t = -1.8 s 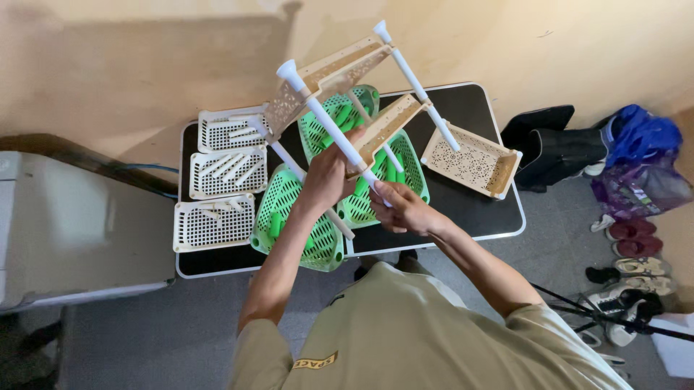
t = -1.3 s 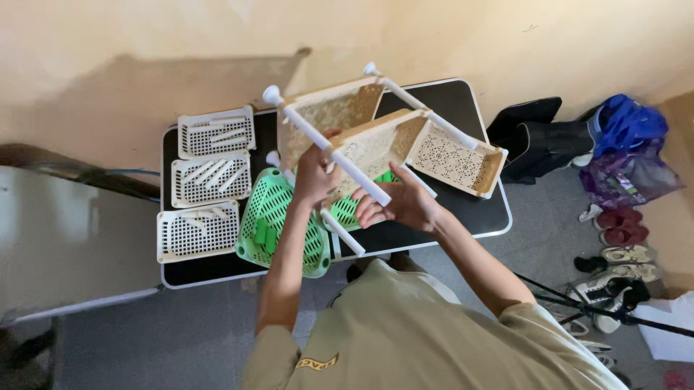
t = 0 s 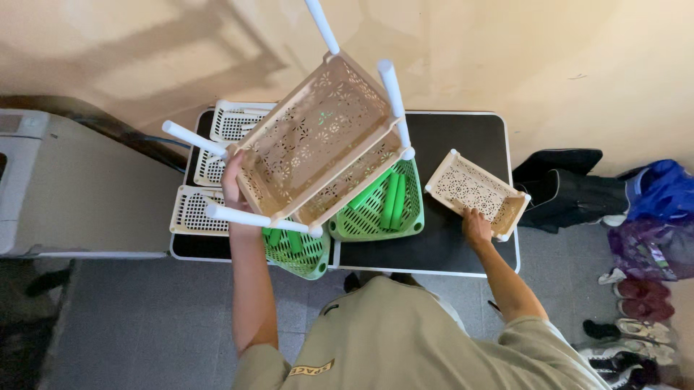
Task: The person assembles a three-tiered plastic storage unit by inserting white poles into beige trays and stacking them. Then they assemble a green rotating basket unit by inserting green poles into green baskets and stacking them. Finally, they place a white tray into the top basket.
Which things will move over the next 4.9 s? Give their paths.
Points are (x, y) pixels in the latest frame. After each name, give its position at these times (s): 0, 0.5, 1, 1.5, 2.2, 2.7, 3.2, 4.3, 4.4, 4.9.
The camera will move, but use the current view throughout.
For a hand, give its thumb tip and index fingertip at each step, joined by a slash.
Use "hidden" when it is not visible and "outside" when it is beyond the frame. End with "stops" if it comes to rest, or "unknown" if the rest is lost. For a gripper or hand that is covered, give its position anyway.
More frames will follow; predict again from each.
beige tiered rack with white poles: (320, 146) (361, 172) (393, 168) (402, 167) (405, 169) (404, 169) (405, 169) (402, 181) (401, 182) (396, 192)
beige floral-pattern tray: (477, 195) (555, 103) (481, 94) (462, 90) (448, 101) (433, 78) (429, 86) (416, 97) (415, 98) (420, 109)
left hand: (240, 153)/(252, 144) (297, 121)/(313, 127) (336, 105)/(346, 119) (340, 104)/(351, 119) (344, 107)/(356, 123) (327, 105)/(345, 117) (326, 105)/(346, 113) (301, 140)/(322, 166) (295, 145)/(319, 157) (307, 170)/(305, 151)
right hand: (460, 211)/(465, 208) (577, 181)/(574, 175) (504, 161)/(501, 153) (486, 150)/(482, 140) (485, 174)/(492, 136) (590, 133)/(521, 151) (577, 121)/(511, 138) (559, 142)/(513, 138) (554, 148)/(514, 140) (558, 168)/(548, 130)

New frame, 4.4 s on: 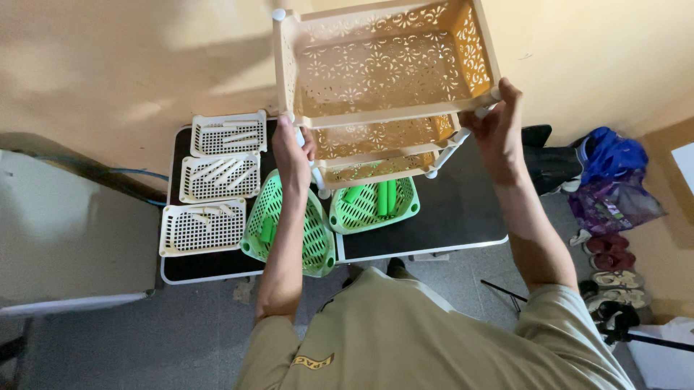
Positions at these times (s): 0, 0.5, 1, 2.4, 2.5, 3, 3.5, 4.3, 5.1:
beige tiered rack with white poles: (384, 139) (381, 145) (378, 158) (378, 170) (372, 172) (405, 136) (395, 133) (387, 164) (379, 167)
beige floral-pattern tray: (385, 60) (391, 67) (454, 92) (451, 107) (453, 105) (464, 121) (462, 153) (454, 186) (410, 119)
left hand: (280, 116)/(303, 129) (298, 130)/(290, 120) (298, 86)/(316, 78) (349, 94)/(362, 105) (346, 92)/(356, 107) (389, 161)/(382, 149) (390, 179)/(385, 182) (412, 114)/(407, 137) (306, 91)/(308, 102)
right hand: (508, 83)/(474, 87) (514, 100)/(500, 72) (551, 83)/(530, 84) (534, 87)/(539, 95) (555, 91)/(545, 97) (554, 62)/(534, 64) (532, 58)/(517, 71) (499, 94)/(489, 111) (540, 145)/(510, 136)

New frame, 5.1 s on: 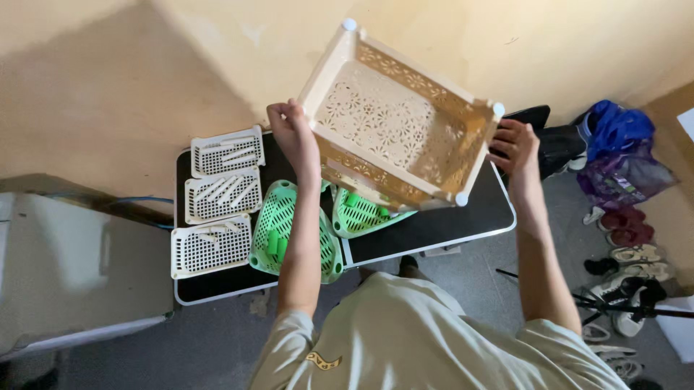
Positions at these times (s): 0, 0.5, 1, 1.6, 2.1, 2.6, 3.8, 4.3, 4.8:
beige tiered rack with white poles: (374, 168) (420, 146) (449, 112) (455, 85) (447, 84) (449, 88) (450, 82) stops
beige floral-pattern tray: (399, 117) (433, 75) (473, 35) (470, 26) (460, 31) (460, 31) (466, 31) stops
green triangular basket: (369, 210) (369, 210) (369, 210) (369, 210) (369, 210) (369, 210) (369, 210) (405, 147) (374, 163)
left hand: (292, 103)/(295, 113) (337, 96)/(342, 103) (391, 63)/(396, 54) (416, 55)/(416, 45) (415, 55)/(410, 48) (414, 52)/(411, 49) (393, 65)/(386, 65) (364, 189)/(361, 183) (335, 229)/(336, 224)
right hand: (532, 127)/(502, 121) (540, 93)/(517, 102) (573, 49)/(554, 69) (542, 31)/(519, 43) (520, 35)/(499, 49) (524, 31)/(502, 46) (554, 41)/(552, 36) (419, 154)/(434, 151) (402, 173)/(417, 175)

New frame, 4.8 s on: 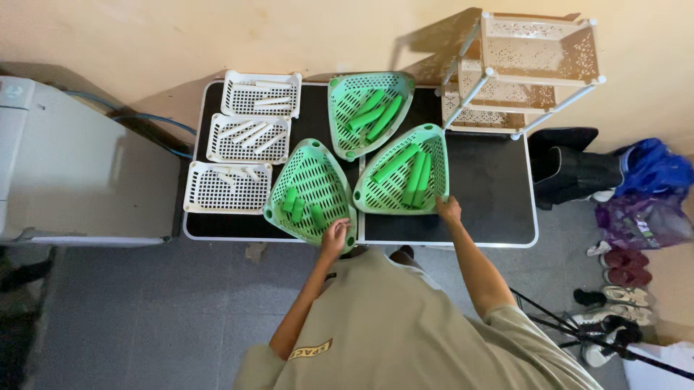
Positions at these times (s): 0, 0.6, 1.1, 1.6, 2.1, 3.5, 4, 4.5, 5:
green triangular basket: (310, 197) (314, 198) (308, 198) (309, 220) (325, 163) (296, 147) (280, 149) (275, 149) (287, 148)
short green tube: (318, 216) (318, 216) (318, 216) (318, 216) (318, 216) (428, 161) (437, 160) (382, 150) (383, 140)
left hand: (347, 220)/(349, 215) (275, 219)/(261, 213) (294, 220)/(287, 218) (301, 249)/(294, 244) (261, 214)/(275, 207) (255, 186)/(265, 177) (232, 188)/(242, 174) (220, 190)/(232, 176) (238, 197)/(246, 194)
right hand: (428, 183)/(442, 188) (422, 202)/(434, 206) (346, 224)/(354, 230) (344, 247)/(347, 243) (386, 186)/(387, 190) (422, 173)/(428, 147) (422, 168)/(453, 146) (377, 165)/(382, 145) (374, 156)/(381, 132)

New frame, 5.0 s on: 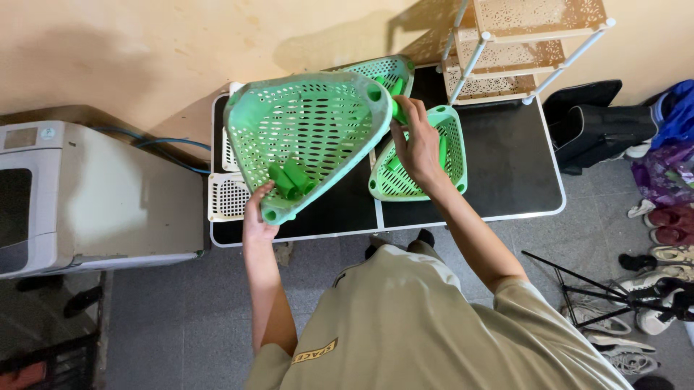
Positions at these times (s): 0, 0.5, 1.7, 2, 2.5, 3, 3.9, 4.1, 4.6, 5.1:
green triangular basket: (304, 136) (315, 143) (342, 111) (333, 102) (329, 92) (339, 92) (335, 95) (341, 88) (342, 123) (337, 127)
short green tube: (298, 177) (298, 177) (334, 132) (362, 133) (411, 161) (366, 167) (354, 173) hidden hidden hidden
left hand: (263, 187)/(270, 184) (284, 193)/(286, 186) (318, 145)/(327, 141) (304, 139)/(319, 136) (295, 136)/(311, 132) (317, 134)/(332, 129) (330, 140)/(326, 133) (333, 144)/(340, 136) (292, 141)/(296, 136) (329, 166)/(330, 160)
right hand: (391, 123)/(395, 96) (412, 113)/(394, 116) (351, 141)/(350, 122) (403, 127)/(390, 121) (412, 164)/(414, 123) (368, 157)/(360, 158) (367, 156)/(361, 158) (366, 150)/(366, 144) (413, 119)/(400, 131) (380, 120)/(391, 99)

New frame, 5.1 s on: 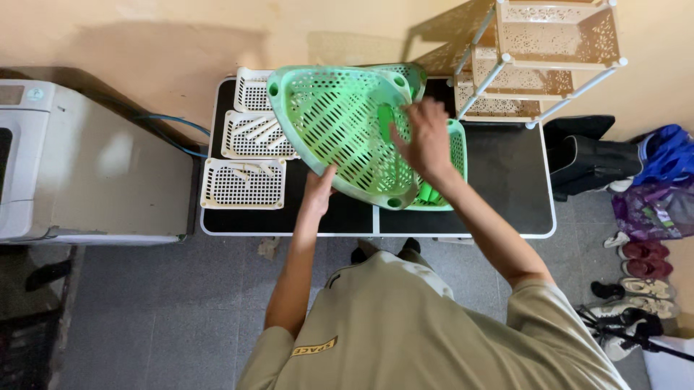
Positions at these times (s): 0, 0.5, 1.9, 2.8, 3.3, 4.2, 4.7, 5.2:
green triangular basket: (347, 130) (329, 128) (319, 133) (360, 165) (335, 187) (334, 195) (367, 196) (368, 194)
green triangular basket: (432, 171) (432, 171) (432, 171) (432, 171) (432, 171) (471, 190) (498, 195) (489, 190)
long green pole: (422, 163) (422, 163) (422, 163) (422, 163) (422, 163) (422, 163) (528, 158) (486, 135)
left hand: (334, 168)/(336, 161) (322, 171)/(323, 163) (320, 176)/(314, 168) (257, 200)/(276, 192) (267, 221)/(276, 213) (293, 244)/(296, 240) (326, 220)/(323, 225) (317, 217)/(315, 218)
right hand: (393, 128)/(405, 109) (387, 142)/(386, 122) (385, 172)/(388, 165) (443, 185)/(426, 181) (410, 194)/(407, 195) (453, 221)/(455, 202) (454, 183)/(467, 201) (478, 170)/(467, 179)

